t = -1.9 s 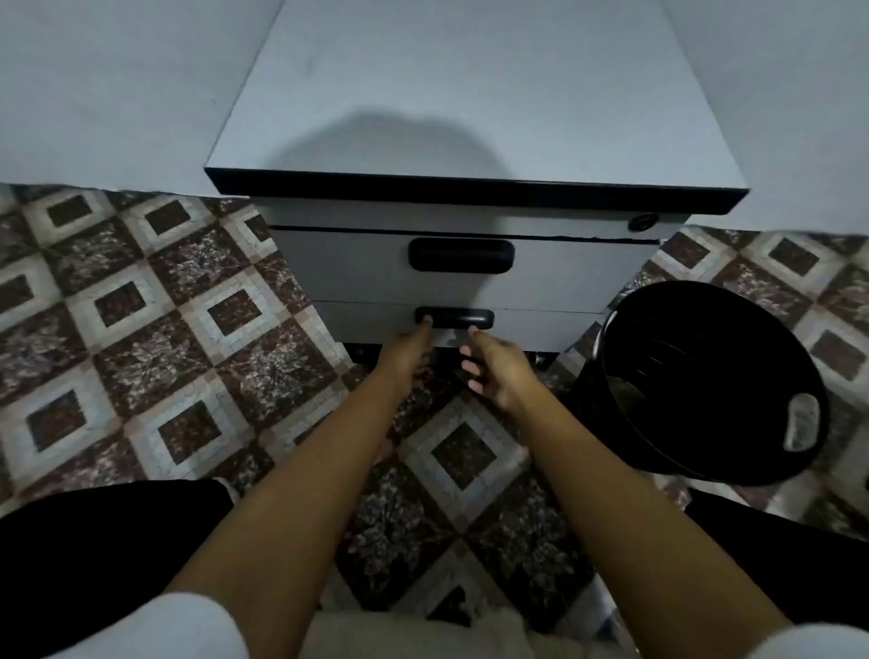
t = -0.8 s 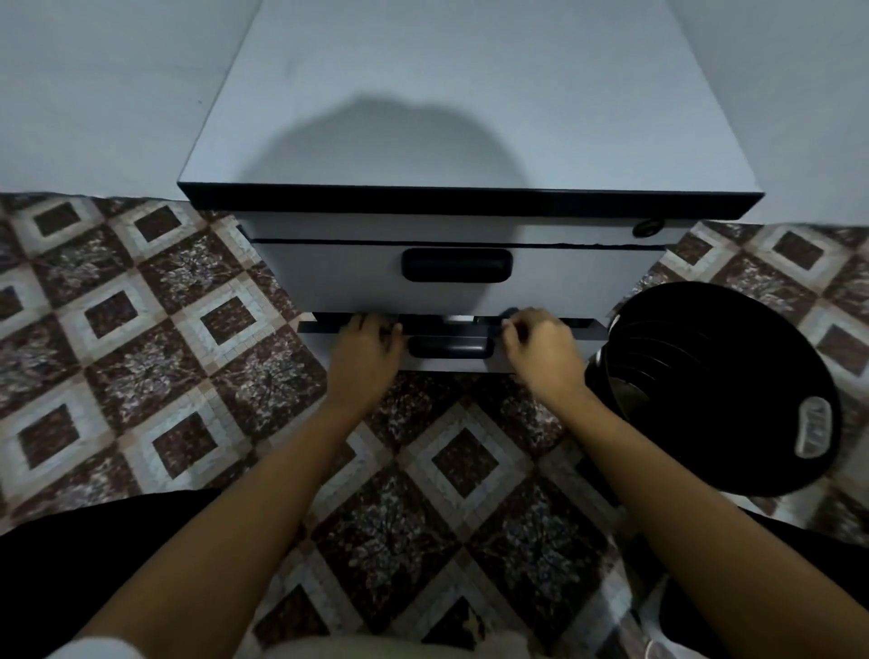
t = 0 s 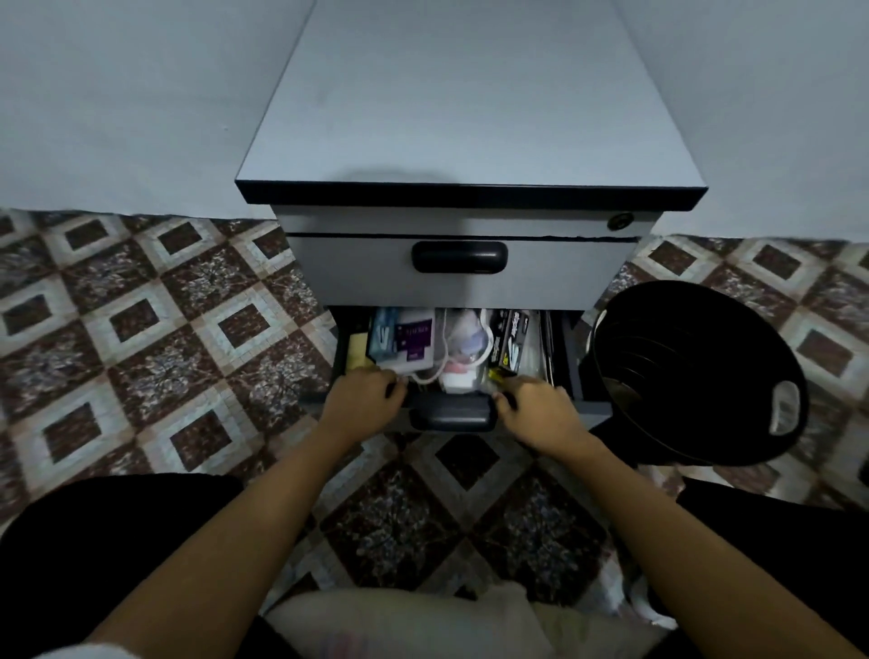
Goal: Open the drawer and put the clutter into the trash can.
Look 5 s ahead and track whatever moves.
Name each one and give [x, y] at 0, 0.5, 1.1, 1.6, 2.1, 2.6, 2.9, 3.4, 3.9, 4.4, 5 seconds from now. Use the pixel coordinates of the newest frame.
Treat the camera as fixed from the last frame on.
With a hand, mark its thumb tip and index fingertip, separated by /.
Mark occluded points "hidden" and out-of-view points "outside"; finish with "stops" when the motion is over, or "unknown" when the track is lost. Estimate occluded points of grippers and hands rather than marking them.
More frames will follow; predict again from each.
gray drawer with black handle: [454, 372] [453, 428] [454, 441] [455, 433] stops
bundle of empty packaging: [451, 347] [451, 347] [451, 347] [451, 347] [449, 422] [450, 419] [451, 414] [451, 412] [451, 413] [451, 410] [442, 403]
left hand: [401, 379]/[385, 398] [401, 470]/[361, 502] [400, 486]/[374, 527] [378, 429]/[349, 405] [383, 430]/[352, 418] [407, 420]/[360, 404] [413, 414]/[356, 416] [390, 393]/[372, 402] [399, 407]/[402, 413] [400, 403]/[401, 408] [403, 402]/[404, 398]
right hand: [494, 389]/[500, 389] [491, 480]/[508, 504] [493, 505]/[520, 536] [508, 431]/[545, 409] [524, 426]/[572, 409] [502, 418]/[541, 407] [503, 415]/[541, 409] [529, 389]/[518, 406] [503, 406]/[545, 394] [513, 413]/[528, 393] [489, 407]/[542, 410]

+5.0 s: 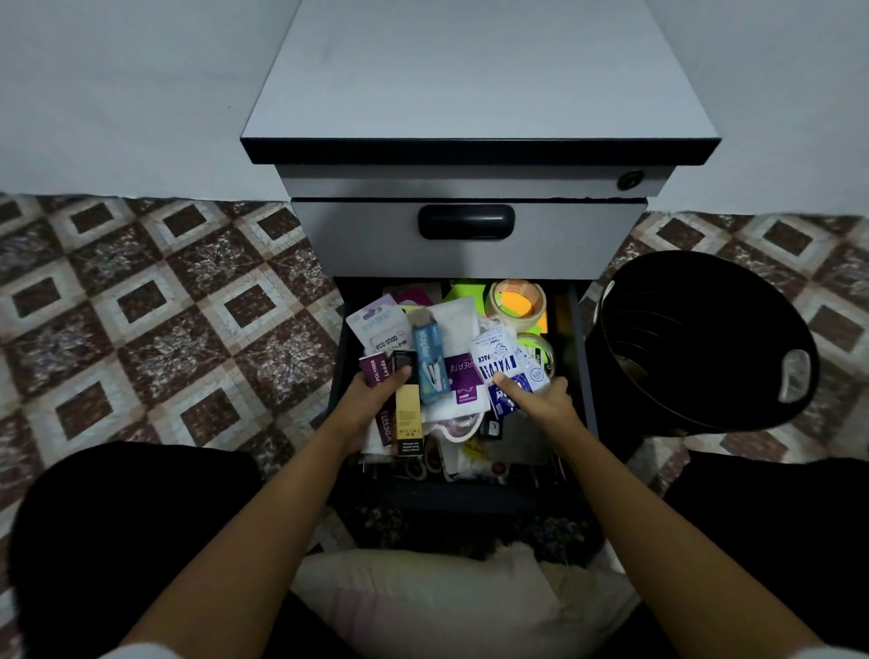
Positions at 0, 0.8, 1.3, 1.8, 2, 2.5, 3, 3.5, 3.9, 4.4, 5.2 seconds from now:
left hand: [409, 371]/[410, 368] [430, 374]/[400, 357] [431, 371]/[381, 348] [425, 373]/[376, 349] [424, 374]/[373, 350] [425, 373]/[369, 350] [434, 373]/[374, 345] [431, 376]/[379, 343] [435, 376]/[381, 343] [429, 381]/[378, 348] [431, 375]/[354, 330]
right hand: [496, 376]/[548, 381] [466, 379]/[523, 372] [469, 380]/[530, 365] [514, 387]/[530, 357] [503, 382]/[526, 343] [500, 337]/[494, 337] [454, 370]/[491, 342] [479, 354]/[491, 327] [507, 376]/[519, 360] [499, 379]/[518, 364] [498, 366]/[524, 315]

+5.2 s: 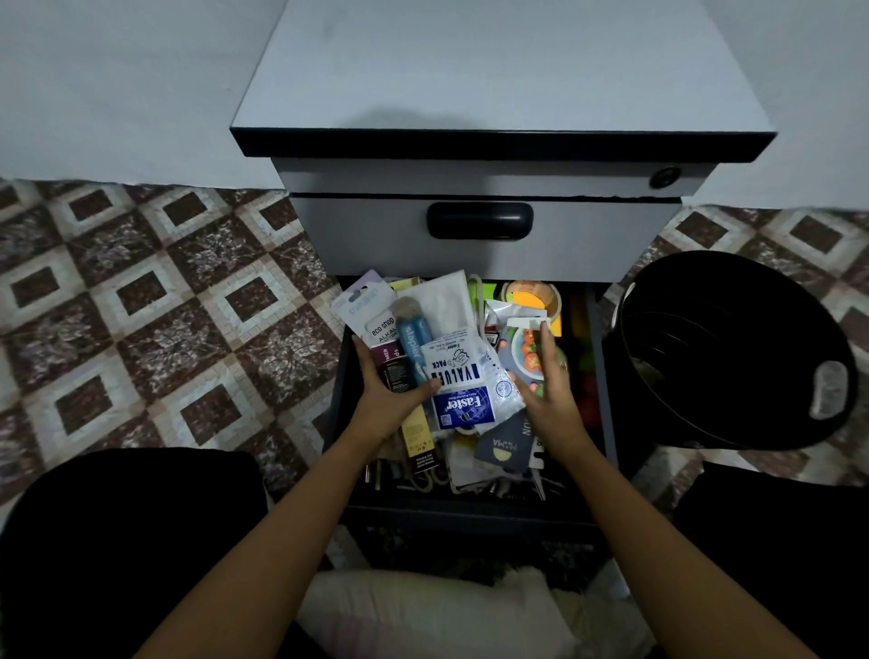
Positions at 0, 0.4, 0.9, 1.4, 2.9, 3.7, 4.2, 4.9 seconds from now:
bundle of empty packaging: [452, 374] [449, 374] [452, 378] [459, 377] [478, 383] [477, 394] [482, 388] [507, 378]
left hand: [439, 383]/[358, 333] [435, 382]/[387, 327] [442, 386]/[400, 332] [448, 389]/[405, 324] [480, 400]/[438, 326] [475, 411]/[448, 350] [480, 406]/[456, 341] [508, 401]/[477, 317]
right hand: [510, 375]/[540, 321] [509, 347]/[494, 336] [480, 385]/[495, 343] [489, 389]/[510, 329] [507, 399]/[530, 337] [509, 413]/[523, 361] [517, 409]/[535, 354] [541, 400]/[574, 335]

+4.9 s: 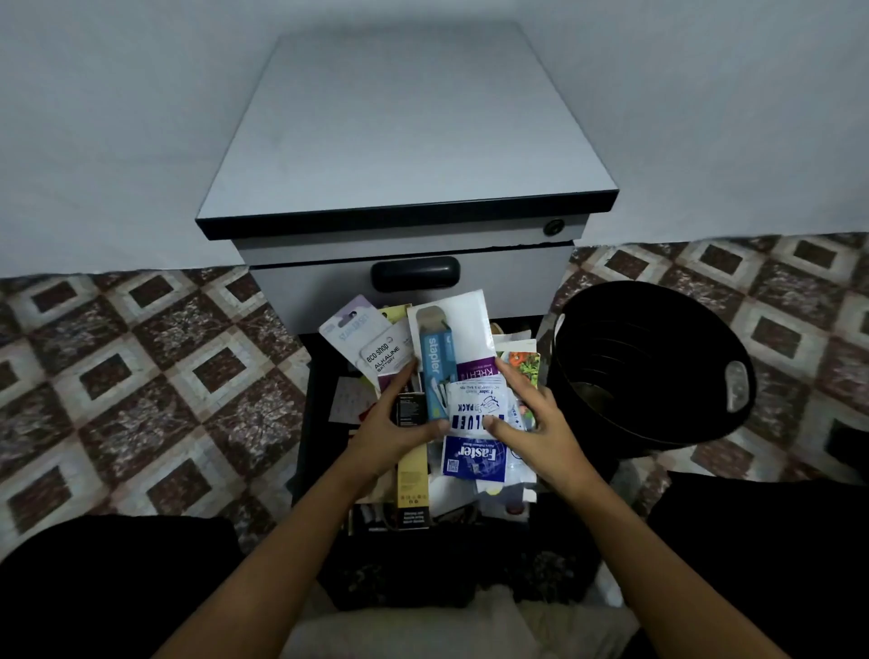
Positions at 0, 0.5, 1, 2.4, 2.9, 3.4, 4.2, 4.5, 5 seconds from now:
bundle of empty packaging: [451, 404] [496, 395] [572, 382] [644, 343] [625, 348] [626, 370] [611, 366] stops
left hand: [452, 423]/[420, 354] [496, 409]/[464, 332] [572, 404]/[547, 313] [649, 352]/[629, 310] [640, 356]/[615, 322] [624, 359]/[631, 352] [509, 368]/[515, 347] [428, 413]/[429, 395] [409, 458]/[407, 436]
right hand: [484, 420]/[500, 359] [533, 415]/[562, 352] [609, 404]/[655, 336] [669, 364]/[690, 323] [652, 378]/[668, 343] [654, 372]/[661, 347] [563, 372]/[566, 344] [479, 412]/[478, 387] [447, 448]/[460, 410]

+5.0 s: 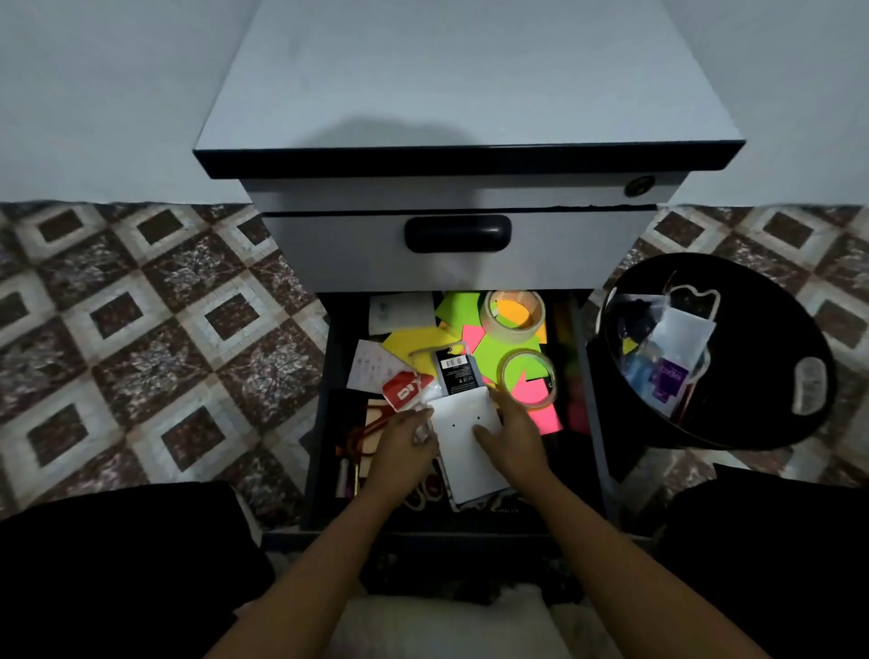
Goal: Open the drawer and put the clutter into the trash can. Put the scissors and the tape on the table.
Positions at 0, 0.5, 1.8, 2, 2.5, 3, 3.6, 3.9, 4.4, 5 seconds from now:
stack of white and red packaging cards: [462, 432] [452, 432] [500, 397] [540, 391] [681, 367] [689, 351] [684, 378] stops
red-handled scissors: [367, 435] [367, 435] [367, 435] [367, 435] [367, 435] [367, 435] [367, 435] [367, 435] [367, 435] [400, 409]
cream-handled scissors: hidden hidden hidden [489, 426] [489, 426] [489, 426] [489, 426] [489, 426] [489, 426] [474, 410]
left hand: [433, 435]/[431, 411] [423, 414]/[395, 393] [472, 386]/[442, 330] [515, 381]/[500, 333] [668, 371]/[663, 328] [679, 353]/[684, 327] [650, 327]/[652, 301] [558, 359]/[562, 328] [421, 420]/[419, 391] [396, 427]/[386, 397]
right hand: [474, 428]/[490, 387] [467, 420]/[474, 405] [528, 407]/[518, 374] [571, 404]/[563, 369] [728, 378]/[721, 346] [725, 366]/[719, 338] [707, 344]/[702, 310] [614, 372]/[611, 332] [472, 424]/[469, 387] [483, 427]/[488, 431]

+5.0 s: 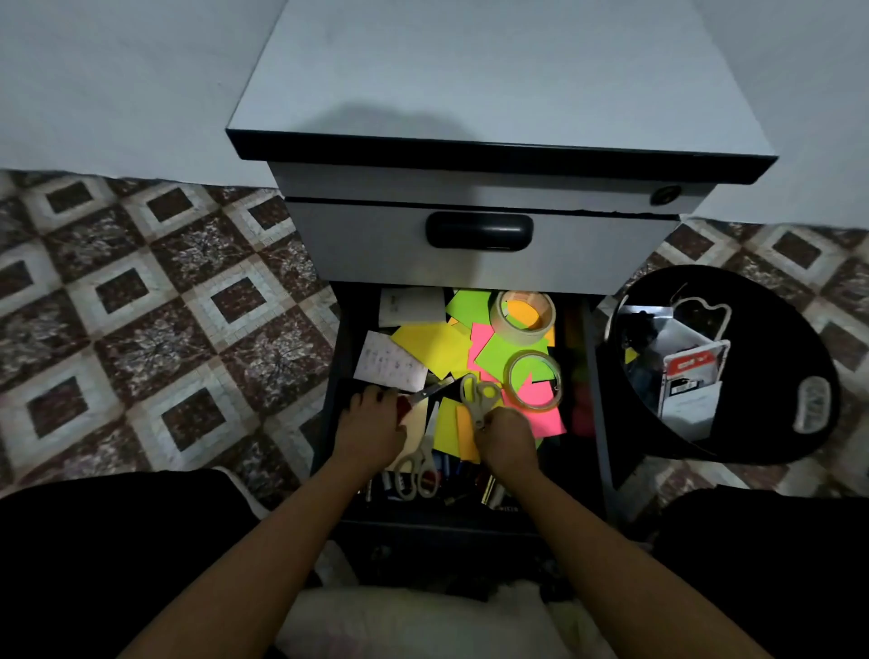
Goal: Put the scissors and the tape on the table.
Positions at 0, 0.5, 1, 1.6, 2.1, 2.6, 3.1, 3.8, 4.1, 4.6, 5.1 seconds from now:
red-handled scissors: [406, 402] [416, 421] [428, 315] outside outside outside outside stops
cream-handled scissors: [479, 408] [478, 408] [524, 272] outside outside outside outside stops
beige-handled scissors: [421, 462] [421, 462] [421, 462] [421, 462] [421, 462] [421, 462] [421, 462] [421, 462] [421, 462] [426, 463] [438, 377]
small gray-handled scissors: [520, 451] [520, 451] [520, 451] [520, 451] [520, 451] [520, 451] [520, 451] [520, 451] [520, 451] [513, 440] [510, 388]
left hand: [400, 421]/[392, 390] [401, 438]/[402, 425] [412, 348]/[421, 323] outside outside outside [497, 51]/[495, 11] [459, 404]/[455, 380] [453, 453]/[426, 436] [435, 446]/[420, 440] [437, 356]/[446, 357]
right hand: [487, 426]/[491, 430] [475, 440]/[482, 437] [518, 316]/[515, 304] outside outside outside [537, 31]/outside [498, 417]/[498, 393] [499, 440]/[500, 417] [510, 439]/[523, 423] [504, 381]/[513, 381]

